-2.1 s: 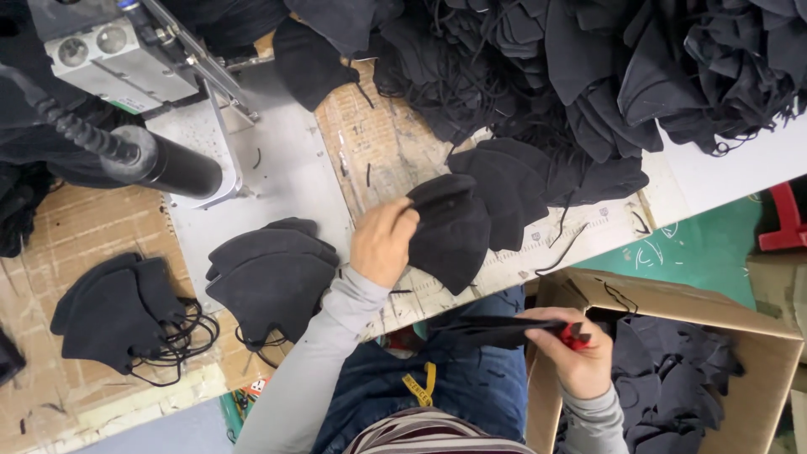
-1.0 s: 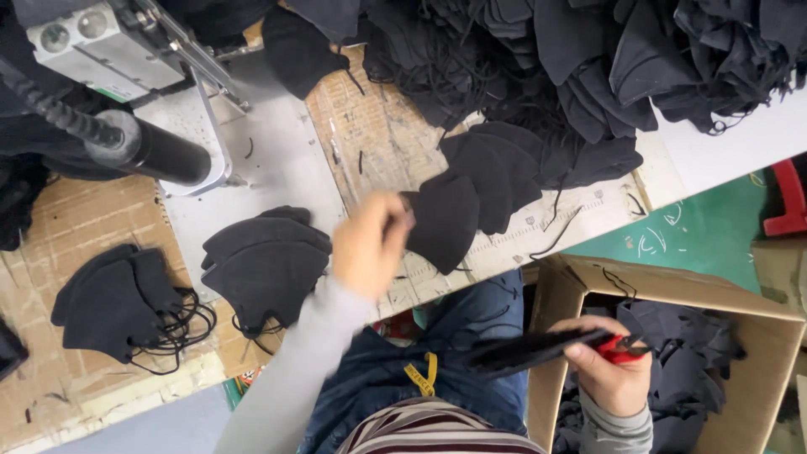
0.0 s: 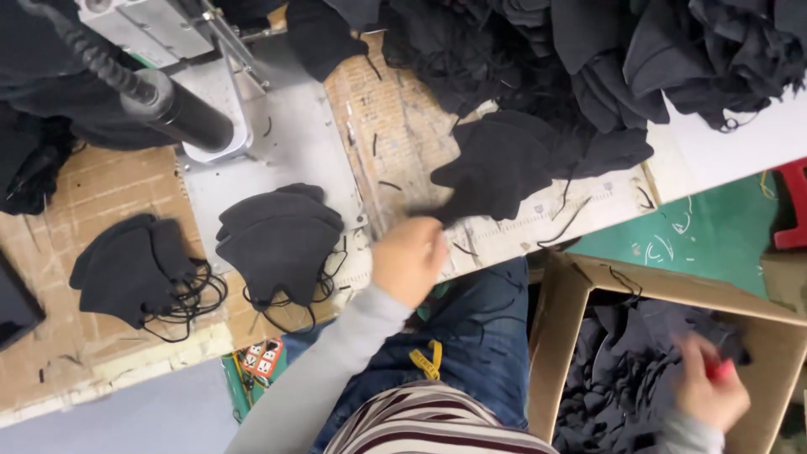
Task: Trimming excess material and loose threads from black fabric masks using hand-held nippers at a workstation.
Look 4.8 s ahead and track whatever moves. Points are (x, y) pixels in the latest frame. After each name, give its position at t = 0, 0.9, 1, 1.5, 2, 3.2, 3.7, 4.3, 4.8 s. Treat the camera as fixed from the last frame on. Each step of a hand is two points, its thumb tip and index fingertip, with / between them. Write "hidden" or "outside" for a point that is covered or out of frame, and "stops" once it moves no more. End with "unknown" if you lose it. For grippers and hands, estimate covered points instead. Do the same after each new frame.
red thread nippers: (720, 368) (537, 271) (512, 296) (477, 282) (455, 323) (548, 198) (591, 239) (474, 180) (382, 78)
black fabric mask: (460, 206) (455, 200) (459, 202) (462, 214) (453, 251) (269, 214) (281, 245) hidden hidden
black fabric mask: hidden hidden hidden hidden (483, 157) (497, 156) (297, 130) (297, 130) (321, 109)
black fabric mask: hidden hidden hidden hidden hidden hidden (471, 217) (339, 228) (298, 214)
left hand: (442, 235)/(438, 226) (431, 222)/(434, 208) (438, 225)/(440, 214) (442, 238)/(447, 232) (449, 269)/(453, 245) (266, 229)/(217, 213) (456, 213)/(457, 205) (319, 222)/(310, 213) (290, 210)/(234, 161)
right hand: (684, 344)/(684, 343) (546, 268)/(516, 254) (498, 299)/(491, 272) (467, 290)/(475, 258) (457, 333)/(456, 306) (529, 196)/(559, 181) (551, 232)/(555, 215) (439, 188)/(438, 187) (372, 94)/(380, 70)

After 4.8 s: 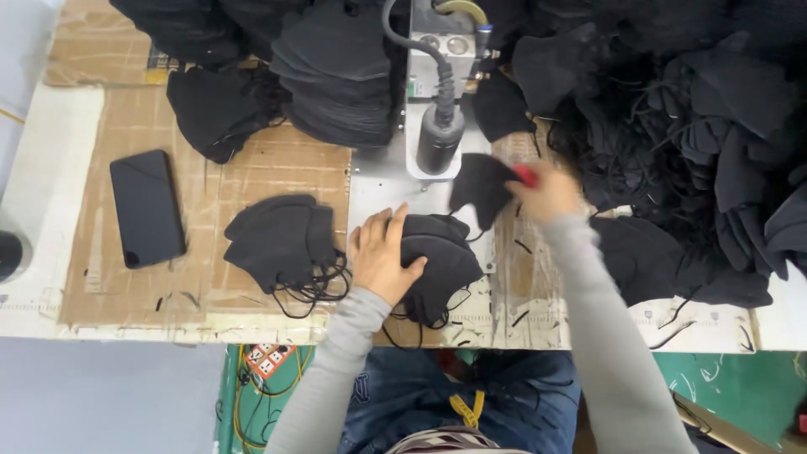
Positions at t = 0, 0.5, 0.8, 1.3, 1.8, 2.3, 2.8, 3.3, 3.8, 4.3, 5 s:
red thread nippers: (525, 175) (466, 252) (646, 260) (627, 266) (604, 285) (650, 314) (619, 300) (647, 324) (649, 321) (542, 272) (564, 242)
black fabric mask: (482, 187) (459, 261) (464, 270) (464, 270) (464, 270) hidden hidden hidden hidden hidden hidden
black fabric mask: hidden (630, 264) (610, 260) (584, 277) (603, 284) (469, 269) (441, 269) (441, 269) hidden hidden hidden
black fabric mask: hidden hidden hidden hidden (650, 259) (584, 279) (580, 279) (545, 281) (445, 258) hidden hidden
black fabric mask: hidden hidden hidden hidden hidden (662, 262) (662, 262) (662, 262) (666, 281) (447, 260) hidden
left hand: (421, 258)/(400, 204) (414, 251)/(411, 228) (437, 276)/(441, 255) (568, 318)/(580, 304) (592, 319)/(605, 269) (465, 262)/(454, 242) (494, 313)/(505, 292) (535, 286)/(533, 268) (452, 280)/(454, 244) (417, 264)/(402, 224) (423, 264)/(411, 216)
right hand: (511, 185)/(524, 169) (466, 255)/(480, 244) (622, 263)/(659, 246) (617, 274)/(641, 266) (598, 282)/(607, 288) (640, 305)/(650, 305) (597, 304)/(632, 296) (617, 311)/(624, 307) (628, 305)/(640, 311) (518, 275)/(530, 254) (562, 246)/(578, 235)

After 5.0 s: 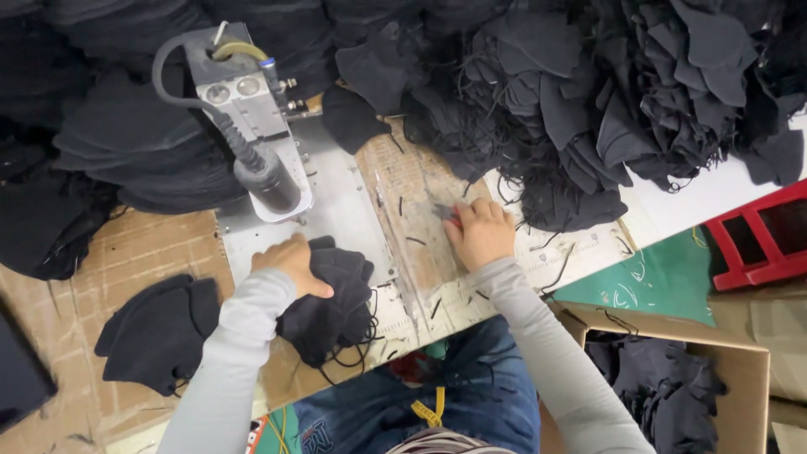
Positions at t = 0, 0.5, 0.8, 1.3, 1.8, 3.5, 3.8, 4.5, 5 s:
red thread nippers: (450, 218) (465, 218) (465, 218) (465, 218) (464, 232) (508, 272) (505, 266) stops
stack of black masks with ear loops: (325, 298) (348, 304) (344, 314) outside (104, 120) hidden hidden hidden hidden
bunch of black masks: hidden hidden hidden hidden hidden (432, 204) (432, 204) (422, 189) (395, 117)
left hand: (329, 295)/(301, 252) (349, 329)/(319, 279) (361, 326)/(322, 263) (105, 269)/(64, 244) (134, 131)/(69, 152) (432, 404)/(435, 383) (406, 212)/(388, 183) (400, 198)/(386, 176) (368, 131)/(361, 123)
right hand: (446, 224)/(456, 209) (372, 322)/(360, 282) (362, 326)/(349, 276) (408, 268)/(407, 243) (469, 236)/(481, 211) (500, 279)/(503, 256) (503, 274)/(516, 245) stops

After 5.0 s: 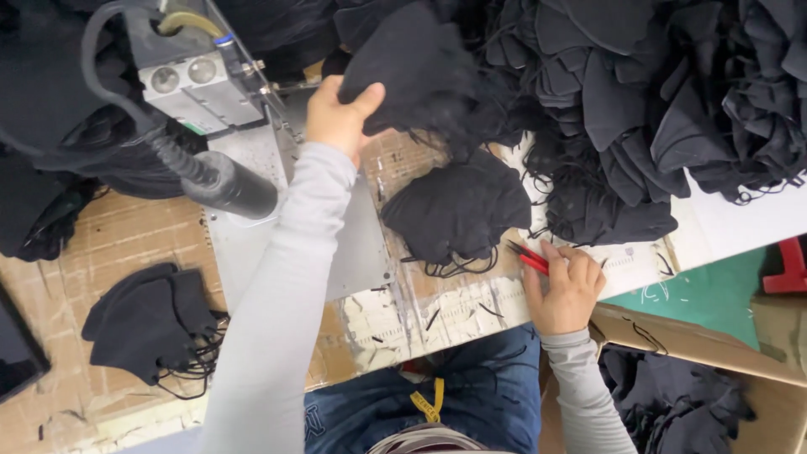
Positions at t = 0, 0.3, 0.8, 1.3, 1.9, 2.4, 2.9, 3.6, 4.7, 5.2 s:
red thread nippers: (531, 259) (532, 256) (541, 255) (550, 260) stops
bunch of black masks: (410, 76) (401, 94) stops
bunch of black masks: (444, 214) (444, 214) (457, 211) (463, 288) (446, 297) (497, 257) (418, 224) (379, 266) (421, 219) (416, 273)
left hand: (379, 88)/(373, 76) (421, 192)/(393, 146) (415, 231)/(405, 199) (427, 315)/(435, 293) (415, 330)/(417, 317) (330, 324)/(286, 283) (377, 338)/(344, 267) (352, 257)/(337, 268) (363, 188)/(361, 211) (405, 275)/(394, 278)
right hand: (527, 269)/(546, 243) (528, 267)/(547, 240) (539, 268)/(563, 241) (505, 313)/(512, 274) (498, 337)/(522, 298) (566, 286)/(551, 271) (436, 257)/(430, 232) (392, 334)/(387, 327) (570, 390)/(558, 416) (517, 401)/(526, 347)

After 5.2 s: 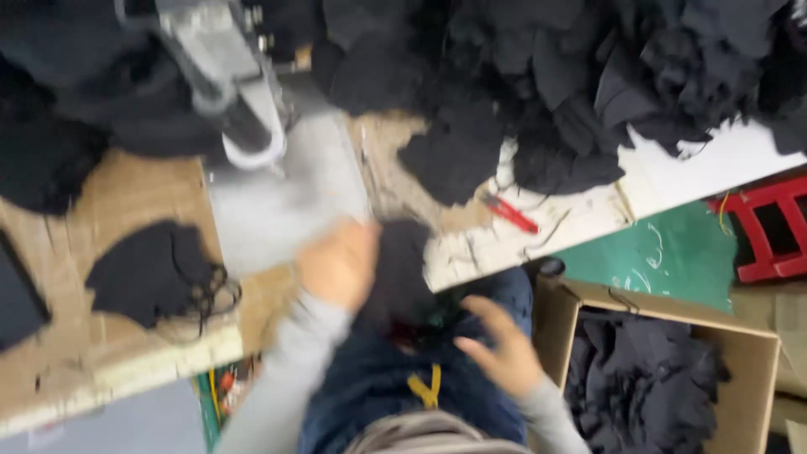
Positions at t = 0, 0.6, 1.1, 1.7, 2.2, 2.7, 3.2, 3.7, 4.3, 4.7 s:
bunch of black masks: (397, 275) (622, 388) hidden hidden hidden hidden hidden hidden hidden hidden
black fabric mask: (451, 154) (457, 154) (451, 184) (428, 181) (484, 140) (637, 351) hidden hidden hidden hidden
black fabric mask with ear loops: hidden hidden hidden hidden (385, 157) (385, 157) (377, 171) (349, 166) stops
black fabric mask: hidden hidden hidden hidden hidden (466, 188) (466, 188) (437, 204) (440, 205) (428, 194)
left hand: (376, 235)/(367, 241) (470, 183)/(467, 146) (441, 206)/(438, 194) (414, 211)/(395, 155) (435, 156)/(399, 94) (403, 227)/(403, 217) (382, 211)/(384, 195) (419, 226)/(405, 194) (427, 214)/(419, 198) (404, 207)/(390, 168)
right hand: (483, 349)/(489, 301) (669, 421)/(698, 394) (494, 213)/(514, 189) (454, 192)/(479, 156) (523, 154)/(524, 147) (678, 353)/(693, 349) (507, 228)/(491, 205) (436, 265)/(432, 249) (532, 250)/(527, 245) (538, 280)/(530, 282)

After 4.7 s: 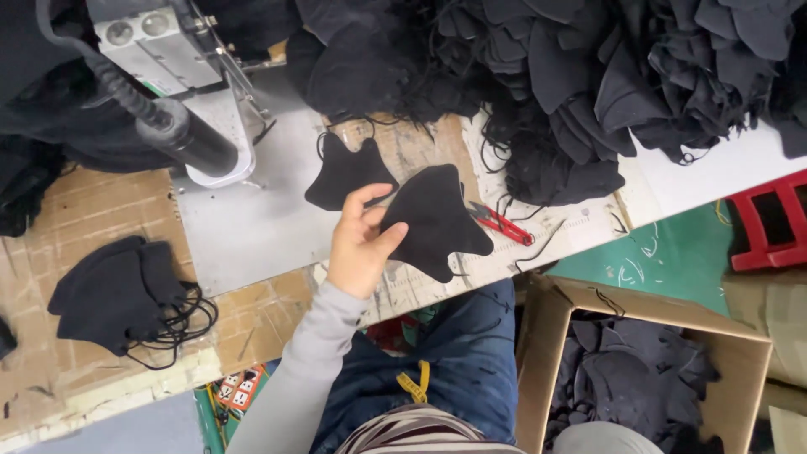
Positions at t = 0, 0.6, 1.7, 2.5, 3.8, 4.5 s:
black fabric mask: (431, 221) (417, 319) (407, 346) (303, 377) (331, 364) (322, 358)
small bunch of black masks: hidden (428, 217) (428, 217) (413, 236) (356, 326) (320, 342)
left hand: (404, 230)/(390, 188) (391, 318)/(381, 280) (388, 346)/(384, 305) (328, 361)/(324, 348) (331, 350)/(323, 314) (309, 343)/(305, 331)
right hand: (547, 318)/(539, 320) (466, 343)/(467, 343) (455, 356)/(445, 325) (437, 208)/(441, 191) (629, 341)/(635, 323) (336, 366)/(332, 315)

